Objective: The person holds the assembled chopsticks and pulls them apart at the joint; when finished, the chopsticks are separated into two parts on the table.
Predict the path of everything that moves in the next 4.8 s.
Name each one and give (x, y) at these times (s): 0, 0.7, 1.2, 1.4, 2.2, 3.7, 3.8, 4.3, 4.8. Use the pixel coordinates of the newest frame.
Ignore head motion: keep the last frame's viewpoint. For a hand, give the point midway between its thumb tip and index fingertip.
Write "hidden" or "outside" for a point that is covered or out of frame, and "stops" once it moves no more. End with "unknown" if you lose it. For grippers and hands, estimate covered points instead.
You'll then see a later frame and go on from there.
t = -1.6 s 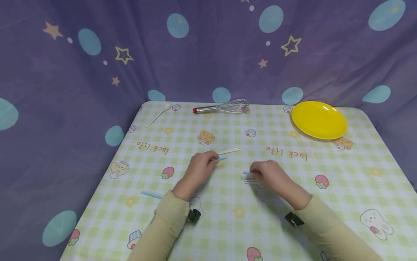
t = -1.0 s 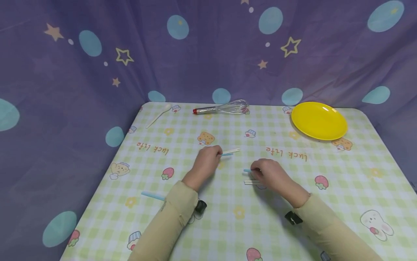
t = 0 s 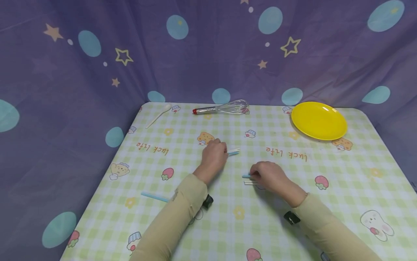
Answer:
left hand: (221, 153) (220, 153) (220, 153) (220, 153) (217, 156) (188, 181) (187, 182) (175, 186) (164, 193)
right hand: (246, 177) (249, 178) (250, 179) (250, 179) (249, 178) (230, 182) (229, 182) (220, 186) (213, 191)

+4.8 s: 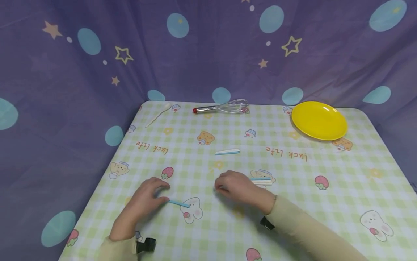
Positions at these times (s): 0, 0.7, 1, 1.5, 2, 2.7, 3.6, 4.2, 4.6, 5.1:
thin blue chopstick half: (154, 196) (157, 197) (157, 197) (156, 197) (154, 196) (152, 198) (157, 196) (174, 188) (189, 183) (205, 179)
thick blue chopstick half: (178, 203) (178, 203) (178, 202) (179, 199) (180, 199) (179, 199) (185, 196) (202, 184) (217, 178) (233, 177)
left hand: (164, 193) (159, 199) (160, 200) (156, 199) (144, 199) (141, 199) (146, 197) (162, 189) (177, 184) (194, 180)
right hand: (213, 190) (208, 196) (208, 197) (208, 197) (201, 199) (184, 204) (194, 196) (208, 184) (220, 178) (236, 177)

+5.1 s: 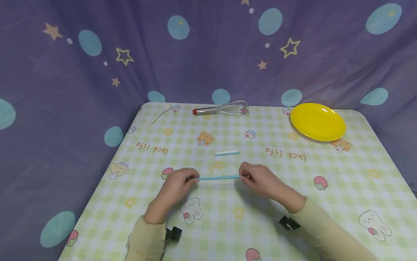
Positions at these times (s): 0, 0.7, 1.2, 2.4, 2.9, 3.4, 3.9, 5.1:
thin blue chopstick half: (205, 178) (219, 174) (223, 173) (226, 177) (226, 177) (224, 173) (220, 168) (231, 155)
thick blue chopstick half: (233, 177) (245, 176) (245, 175) (244, 178) (244, 179) (246, 176) (257, 167) (250, 175)
left hand: (194, 180) (207, 175) (214, 173) (231, 179) (231, 180) (224, 174) (218, 167) (224, 155)
right hand: (236, 177) (247, 178) (243, 177) (231, 179) (233, 180) (237, 178) (250, 166) (244, 175)

